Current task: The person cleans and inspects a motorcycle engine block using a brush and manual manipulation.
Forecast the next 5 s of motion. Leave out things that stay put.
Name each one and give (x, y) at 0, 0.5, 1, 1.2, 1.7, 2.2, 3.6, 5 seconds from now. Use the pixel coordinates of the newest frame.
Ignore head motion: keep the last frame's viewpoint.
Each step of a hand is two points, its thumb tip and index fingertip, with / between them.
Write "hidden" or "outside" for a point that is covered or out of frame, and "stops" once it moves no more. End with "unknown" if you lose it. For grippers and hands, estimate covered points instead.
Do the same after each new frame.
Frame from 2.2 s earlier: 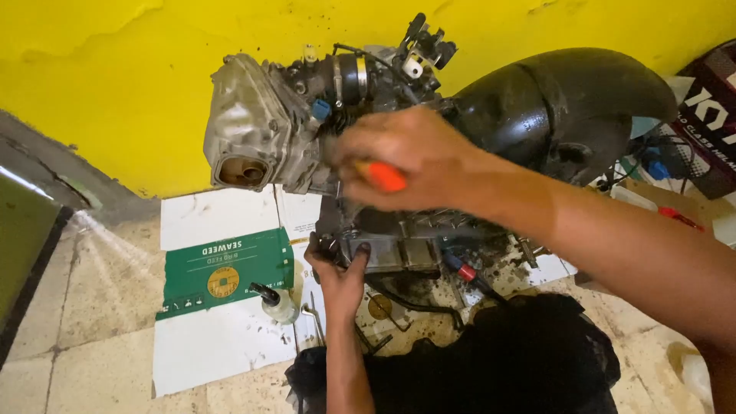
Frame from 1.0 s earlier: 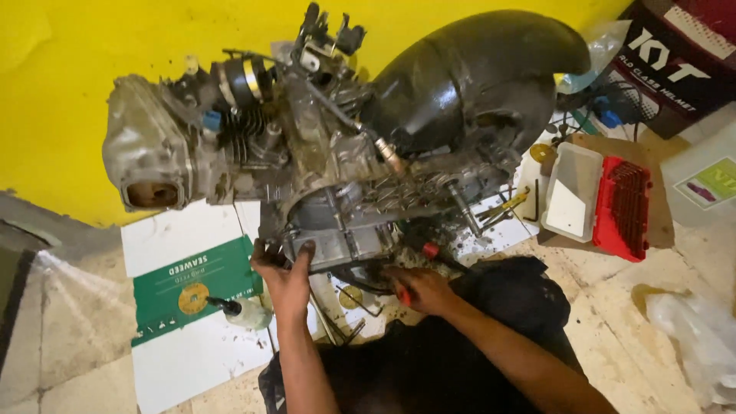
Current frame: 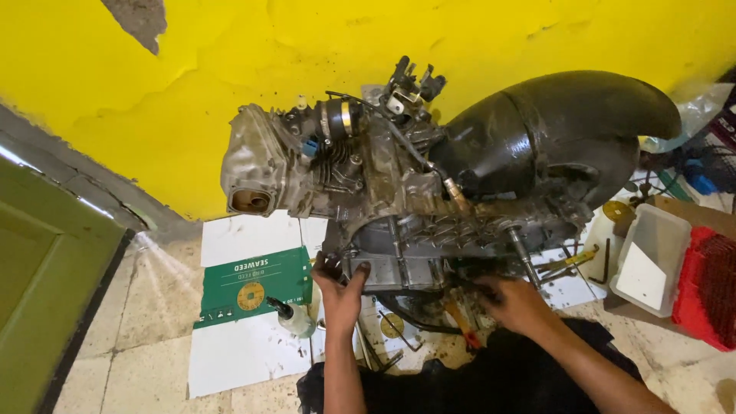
black brush with red collar: (489, 293) (493, 308) (395, 192) (389, 189) (383, 189) (369, 198) (381, 192) (391, 184)
right hand: (483, 303)/(478, 282) (483, 324)/(469, 302) (366, 195)/(362, 182) (359, 190)/(354, 189) (355, 189)/(355, 184) (343, 193)/(340, 192) (353, 180)/(350, 177) (361, 184)/(366, 184)

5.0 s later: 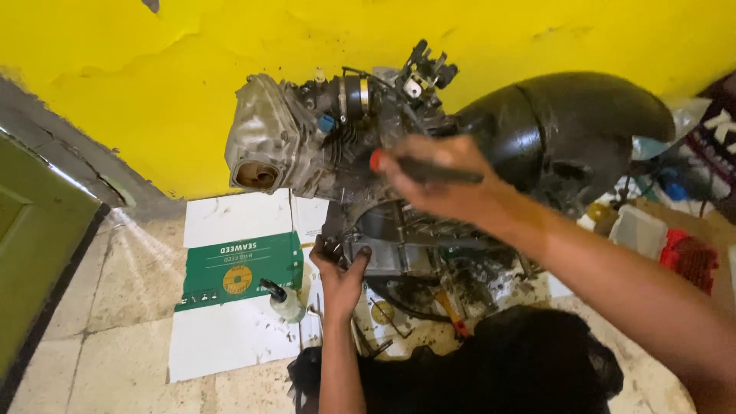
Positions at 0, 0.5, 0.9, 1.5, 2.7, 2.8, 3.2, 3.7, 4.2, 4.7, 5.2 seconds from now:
black brush with red collar: (416, 168) (405, 187) (415, 169) (397, 165) (432, 151) (434, 119) (419, 212) (447, 198) (416, 207) (405, 239) (394, 234)
right hand: (387, 165)/(388, 166) (374, 180)/(381, 179) (386, 159)/(385, 155) (362, 156)/(367, 158) (410, 152)/(416, 165) (417, 117)/(421, 131) (394, 186)/(382, 177) (421, 183)/(423, 182) (385, 194)/(390, 199) (380, 218)/(381, 215) (376, 225)/(377, 214)

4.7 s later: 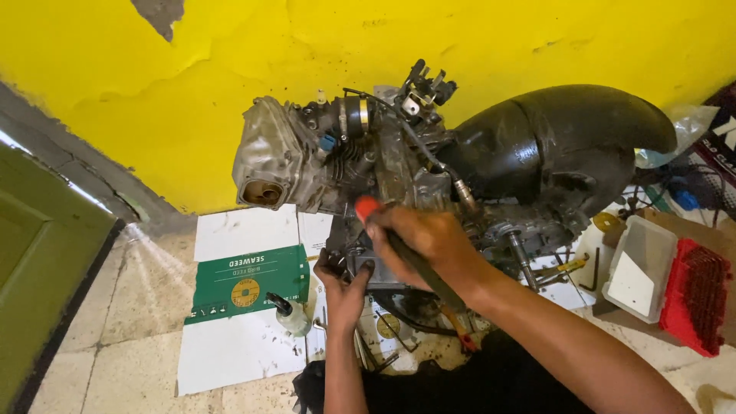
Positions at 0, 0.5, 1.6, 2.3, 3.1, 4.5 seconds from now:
black brush with red collar: (403, 248) (393, 244) (371, 273) (350, 263) (482, 328) (469, 290)
left hand: (374, 262)/(327, 249) (371, 257)/(325, 245) (359, 255)/(325, 249) (354, 261)/(326, 246) (354, 264)/(329, 242) (328, 266)/(337, 240)
right hand: (378, 228)/(378, 226) (375, 235)/(376, 224) (356, 260)/(364, 256) (347, 271)/(350, 245) (482, 339)/(476, 320) (480, 345)/(473, 325)

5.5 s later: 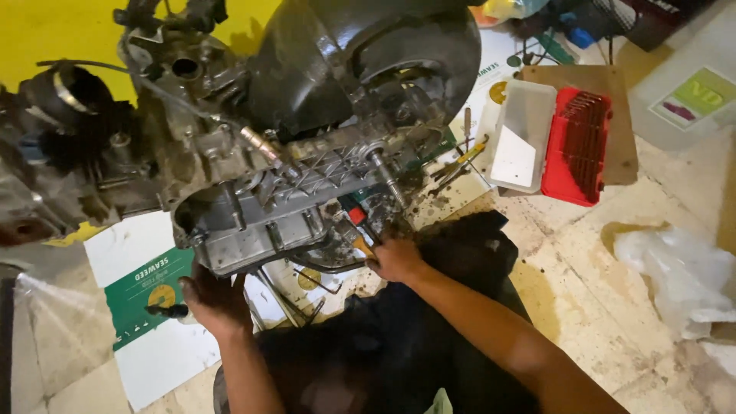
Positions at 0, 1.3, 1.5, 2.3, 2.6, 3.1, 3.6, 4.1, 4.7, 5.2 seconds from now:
left hand: (180, 274)/(192, 244) (186, 271)/(194, 251) (195, 270)/(202, 245) (196, 268)/(202, 243) (196, 269)/(201, 242) (201, 269)/(204, 247) (205, 270)/(204, 249) (206, 269)/(203, 255) (200, 265)/(198, 263) (206, 263)/(199, 252)
right hand: (370, 265)/(381, 258) (387, 183)/(383, 200) (393, 177)/(395, 205) (390, 181)/(393, 210) (397, 177)/(397, 205) (392, 187)/(391, 208) (391, 186)/(394, 208) (392, 185)/(393, 211) (391, 194)/(394, 210) (401, 188)/(387, 210)

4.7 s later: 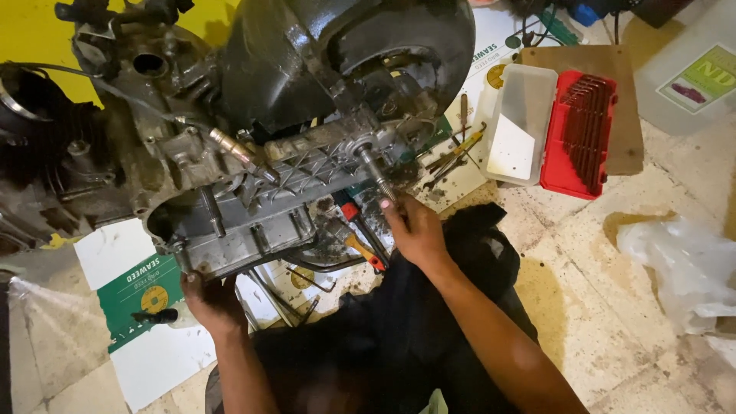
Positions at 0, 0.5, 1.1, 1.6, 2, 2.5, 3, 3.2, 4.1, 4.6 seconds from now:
left hand: (193, 273)/(192, 271) (199, 272)/(193, 259) (204, 275)/(195, 255) (203, 278)/(199, 262) (205, 275)/(200, 263) (205, 273)/(199, 260) (205, 270)/(202, 261) (207, 273)/(200, 259) (203, 273)/(199, 263) (205, 273)/(195, 253)
right hand: (385, 199)/(389, 214) (396, 191)/(383, 213) (396, 187)/(391, 215) (394, 174)/(374, 201) (392, 175)/(392, 201) (391, 179)/(394, 205) (386, 168)/(372, 179) (385, 166)/(368, 182) (379, 171)/(370, 187) (380, 171)/(370, 192)

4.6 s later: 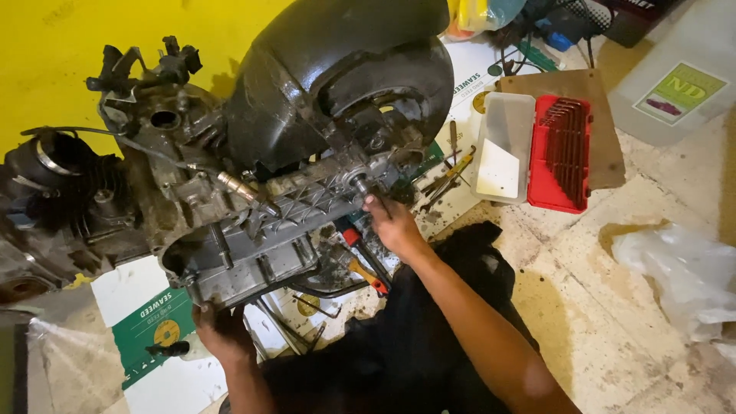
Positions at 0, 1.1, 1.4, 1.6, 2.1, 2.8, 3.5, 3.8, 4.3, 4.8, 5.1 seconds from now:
scooter engine assembly with rear wheel: (241, 187) (235, 194) (234, 194) (235, 190) (245, 186) (252, 185) (260, 183) (263, 188) (267, 202) (261, 193) (257, 191)
left hand: (210, 308)/(200, 290) (211, 311)/(205, 298) (208, 313)/(206, 307) (200, 311)/(205, 287) (206, 304)/(209, 282) (207, 307)/(210, 285) (210, 304)/(212, 281) (207, 308)/(204, 287) (211, 311)/(199, 299) (213, 309)/(198, 291) (217, 306)/(201, 288)
right hand: (369, 199)/(362, 218) (368, 205)/(367, 215) (369, 202)/(362, 215) (369, 198)/(363, 216) (371, 197)/(365, 213) (378, 195)/(370, 208) (403, 191)/(378, 212) (445, 193)/(449, 179) (453, 158)/(461, 158) (453, 160)/(466, 163) (455, 167)/(463, 150)

